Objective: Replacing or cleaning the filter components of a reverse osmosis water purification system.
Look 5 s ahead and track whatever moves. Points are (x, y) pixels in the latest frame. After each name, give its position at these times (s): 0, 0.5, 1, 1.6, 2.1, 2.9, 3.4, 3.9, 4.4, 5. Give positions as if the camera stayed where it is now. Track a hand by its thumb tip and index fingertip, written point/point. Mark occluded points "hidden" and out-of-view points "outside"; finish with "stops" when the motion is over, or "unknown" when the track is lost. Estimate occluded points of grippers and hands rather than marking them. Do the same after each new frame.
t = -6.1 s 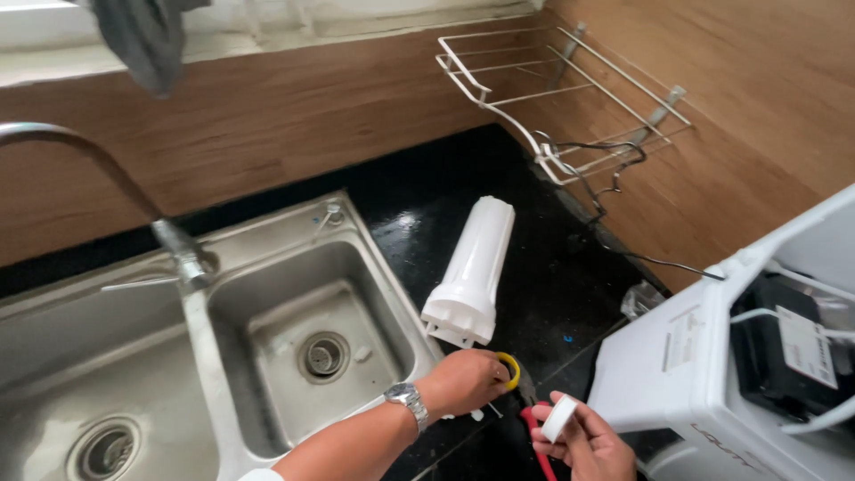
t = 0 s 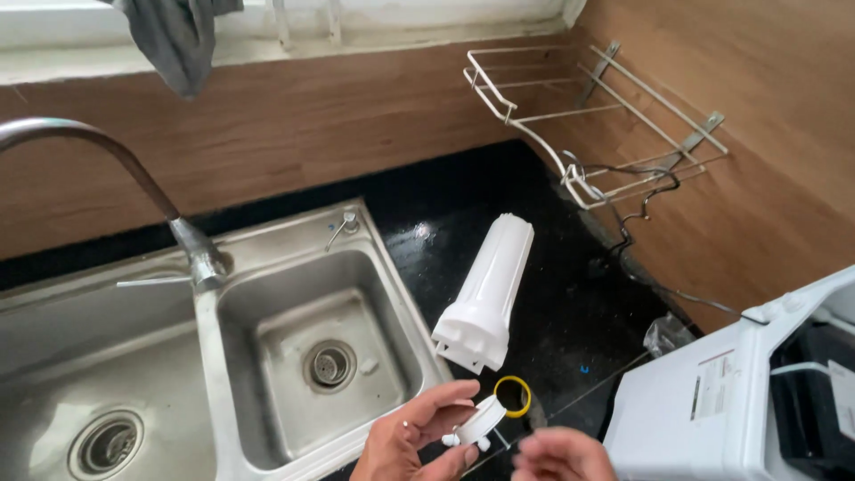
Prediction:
white thread seal tape spool: (481, 421) (485, 441) (482, 443) (484, 456) (475, 450) (488, 462) (490, 452) (493, 444) (496, 437) outside
left hand: (469, 451)/(469, 388) (472, 464)/(470, 404) (464, 463)/(471, 407) outside/(470, 415) (463, 476)/(467, 415) (433, 443)/(478, 428) (461, 457)/(468, 440) (460, 450)/(467, 433) (481, 448)/(485, 434) (485, 407)/(478, 407)
right hand: (526, 467)/(549, 434) (478, 466)/(501, 412) (506, 444)/(502, 406) (530, 438)/(516, 420) (536, 446)/(523, 442) (501, 464)/(500, 432) unknown

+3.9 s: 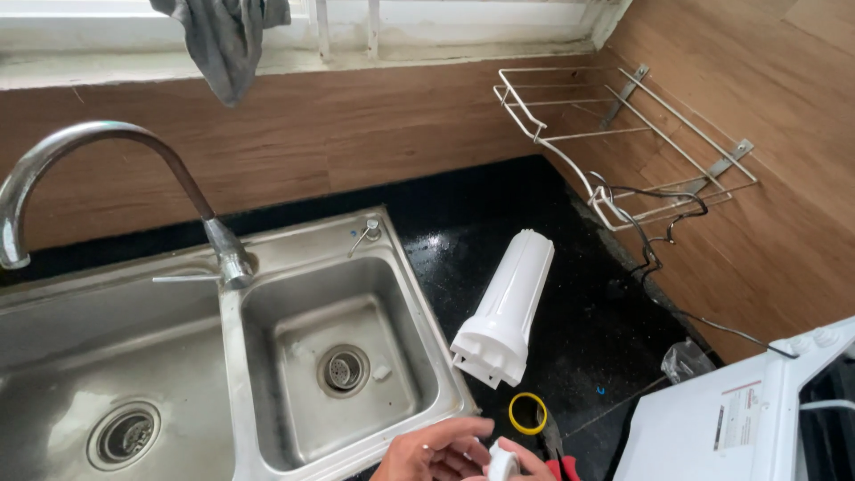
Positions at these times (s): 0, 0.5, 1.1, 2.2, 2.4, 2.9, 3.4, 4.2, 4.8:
white thread seal tape spool: (509, 460) (512, 453) outside (526, 464) (519, 465) (523, 470) (523, 470) (514, 477) (519, 461)
small white elbow fitting: (500, 453) (500, 453) (500, 453) (501, 461) (513, 480) outside outside (509, 450) (514, 470)
left hand: (477, 463)/(484, 446) (499, 462)/(504, 448) (502, 421)/(495, 421) (497, 466)/(508, 460) outside/(508, 449) outside/(514, 462) outside/(516, 465) (504, 455)/(500, 442) outside/(516, 450)

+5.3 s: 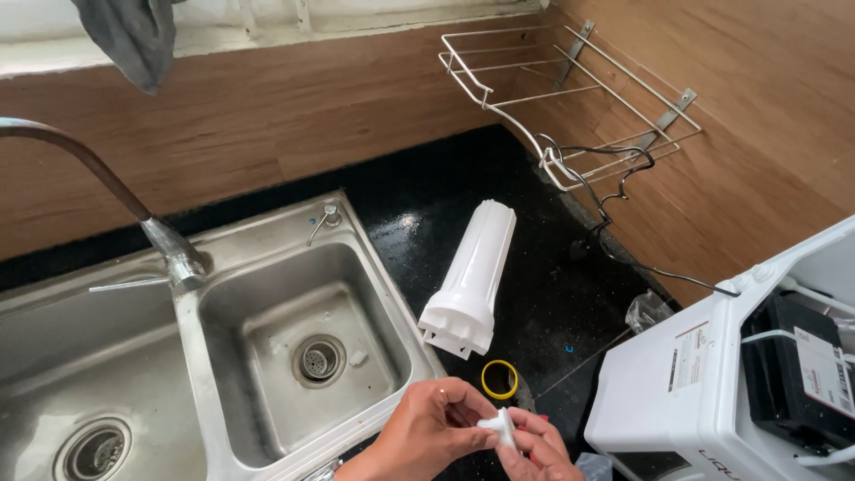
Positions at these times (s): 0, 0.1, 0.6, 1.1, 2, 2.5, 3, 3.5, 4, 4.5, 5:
white thread seal tape spool: (506, 430) (514, 433) (549, 439) (505, 448) (497, 323) (492, 342) (473, 369) (485, 332) (478, 322) (471, 316) (477, 338)
small white elbow fitting: (490, 425) (496, 425) (514, 438) (490, 403) (492, 377) (475, 362) (460, 328) (476, 354) (470, 362) (465, 365) (471, 374)
left hand: (494, 436)/(491, 421) (502, 435)/(498, 420) (514, 454)/(512, 433) (490, 419)/(478, 407) (488, 382)/(483, 373) (475, 364)/(470, 359) (459, 331)/(453, 327) (473, 357)/(469, 352) (466, 365)/(460, 360) (459, 363)/(453, 361) (467, 374)/(458, 371)
right hand: (508, 440)/(497, 430) (514, 447)/(505, 438) (550, 440)/(539, 389) (517, 458)/(513, 436) (519, 339)/(483, 332) (489, 354)/(477, 337) (476, 385)/(469, 372) (496, 348)/(471, 343) (498, 336)/(466, 330) (485, 335)/(463, 324) (496, 357)/(467, 344)

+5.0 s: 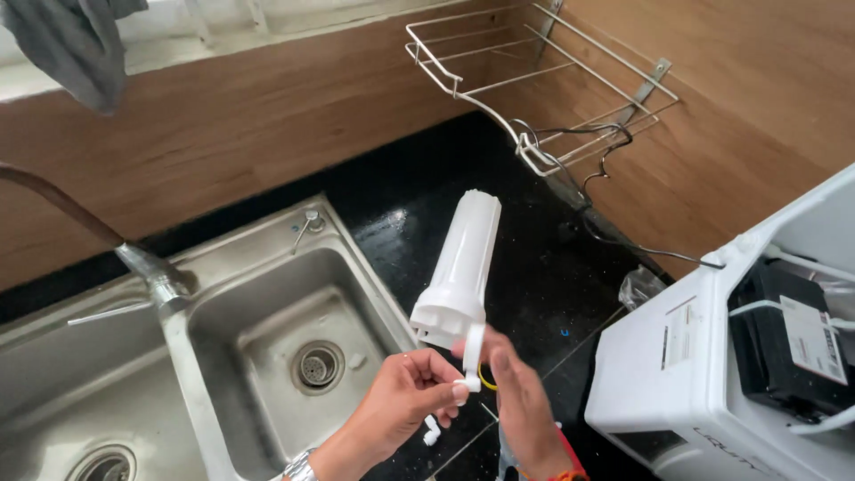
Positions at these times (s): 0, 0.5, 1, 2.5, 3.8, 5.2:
white thread seal tape spool: (473, 346) (483, 349) (487, 352) (492, 390) (483, 324) (477, 380)
small white elbow fitting: (468, 385) (478, 397) (475, 390) (474, 385) (477, 350) (469, 336)
left hand: (464, 386)/(455, 383) (474, 394)/(465, 391) (473, 389)/(465, 387) (479, 383)/(469, 383) (473, 351)/(466, 351) (467, 336)/(458, 337)
right hand: (492, 364)/(463, 352) (497, 363)/(465, 362) (483, 374)/(463, 361) (483, 405)/(472, 387) (498, 328)/(474, 331) (473, 401)/(468, 388)

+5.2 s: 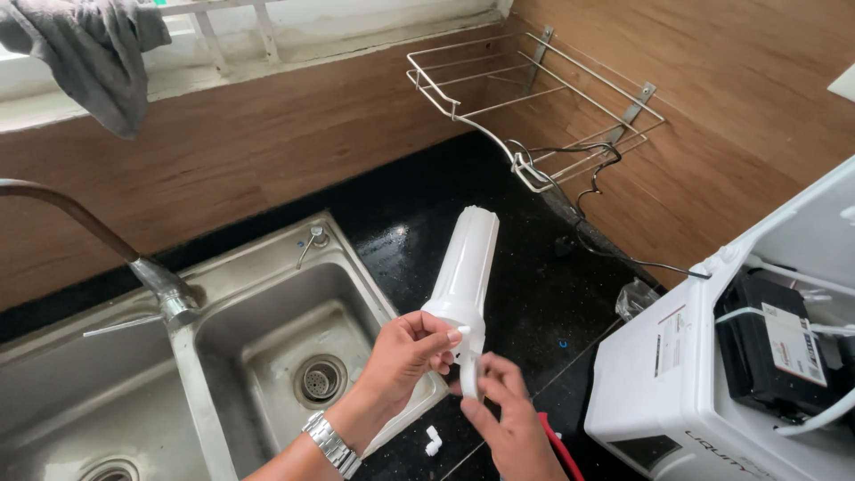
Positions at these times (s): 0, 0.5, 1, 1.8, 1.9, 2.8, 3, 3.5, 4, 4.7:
white thread seal tape spool: (469, 377) (469, 342) (475, 314) (466, 389) (472, 388) (471, 340) (478, 395) (465, 398) (466, 388) (469, 351)
small white elbow fitting: (460, 334) (461, 339) (472, 352) (459, 336) (460, 342) (465, 350) (467, 353) (456, 350) (457, 347) (460, 364)
left hand: (457, 334)/(449, 335) (458, 338)/(450, 339) (469, 352)/(458, 351) (455, 339)/(446, 338) (455, 341)/(448, 341) (463, 350)/(454, 347) (462, 353)/(454, 351) (453, 349)/(443, 348) (451, 349)/(442, 349) (456, 365)/(453, 347)
right hand: (466, 396)/(460, 386) (471, 358)/(457, 353) (494, 321)/(462, 321) (463, 405)/(453, 395) (465, 401)/(454, 396) (474, 368)/(462, 348) (471, 408)/(463, 396) (463, 416)/(455, 398) (464, 408)/(456, 394) (469, 367)/(462, 362)

